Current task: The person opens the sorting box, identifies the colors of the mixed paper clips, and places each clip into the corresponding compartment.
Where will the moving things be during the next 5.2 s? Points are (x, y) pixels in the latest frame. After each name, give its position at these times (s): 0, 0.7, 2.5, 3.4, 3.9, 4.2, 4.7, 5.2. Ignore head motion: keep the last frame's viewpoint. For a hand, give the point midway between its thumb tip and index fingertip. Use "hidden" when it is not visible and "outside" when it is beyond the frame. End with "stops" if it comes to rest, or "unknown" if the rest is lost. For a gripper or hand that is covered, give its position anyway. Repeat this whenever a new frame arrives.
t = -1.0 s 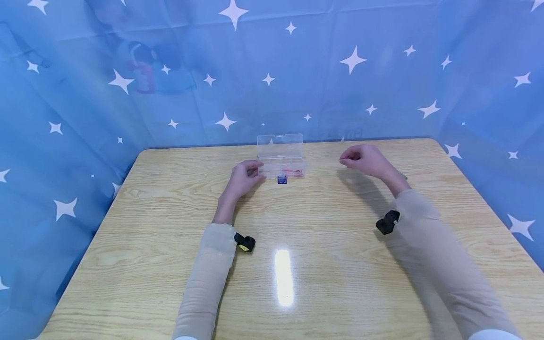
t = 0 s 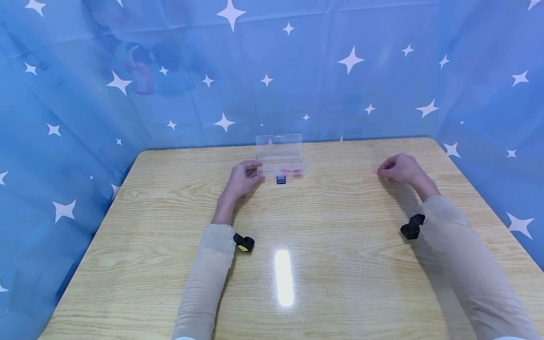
pink paper clip: (377, 173) (363, 171) (285, 169) stops
right hand: (386, 173) (372, 171) (296, 167) (309, 164) (335, 163) (358, 163) (388, 166) (398, 170)

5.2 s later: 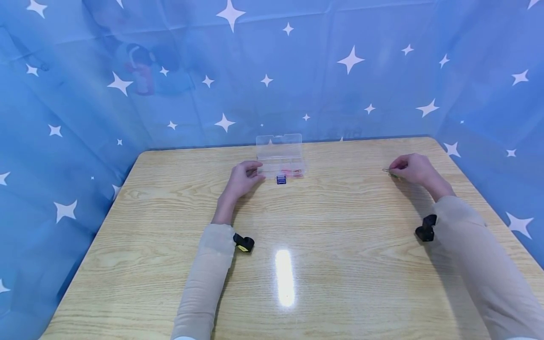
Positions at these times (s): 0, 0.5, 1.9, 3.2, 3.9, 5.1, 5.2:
green paper clip: (387, 170) (382, 168) (301, 160) (296, 167) stops
right hand: (398, 170) (392, 169) (312, 160) (341, 160) (380, 163) (404, 176) (403, 176)

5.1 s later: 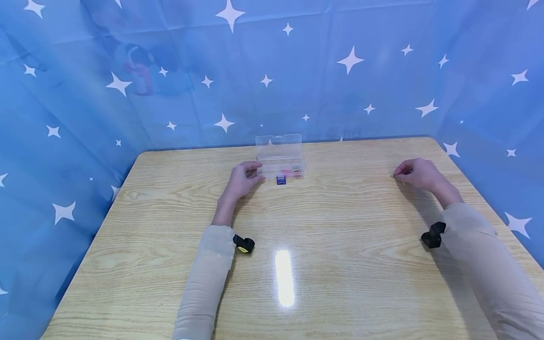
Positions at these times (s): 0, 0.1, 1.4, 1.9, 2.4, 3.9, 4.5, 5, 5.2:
green paper clip: (394, 176) (394, 176) (334, 158) (306, 158) (297, 168) hidden hidden hidden hidden
right hand: (404, 176) (404, 176) (343, 158) (317, 158) (305, 160) (377, 161) (410, 174) stops

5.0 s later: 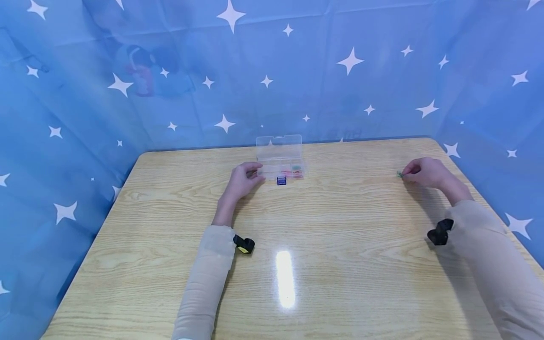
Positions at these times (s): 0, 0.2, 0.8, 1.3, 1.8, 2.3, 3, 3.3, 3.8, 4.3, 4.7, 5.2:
green paper clip: (400, 174) (400, 172) (399, 171) (372, 163) (339, 158) (309, 158) (297, 167) hidden hidden hidden hidden hidden
right hand: (412, 176) (412, 177) (410, 174) (382, 164) (348, 159) (320, 158) (307, 160) (315, 160) (343, 162) (376, 166) (399, 173) (410, 178)

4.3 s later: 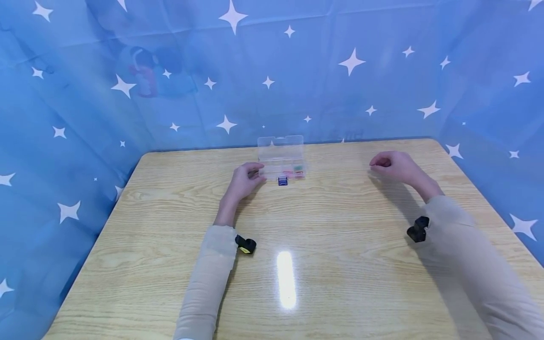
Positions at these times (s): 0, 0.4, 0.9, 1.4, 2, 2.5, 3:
green paper clip: (400, 178) (401, 179) (402, 179) (391, 174) (344, 160) (310, 158) (298, 166)
right hand: (377, 167) (401, 174) (411, 179) (400, 174) (353, 161) (320, 158) (307, 160)

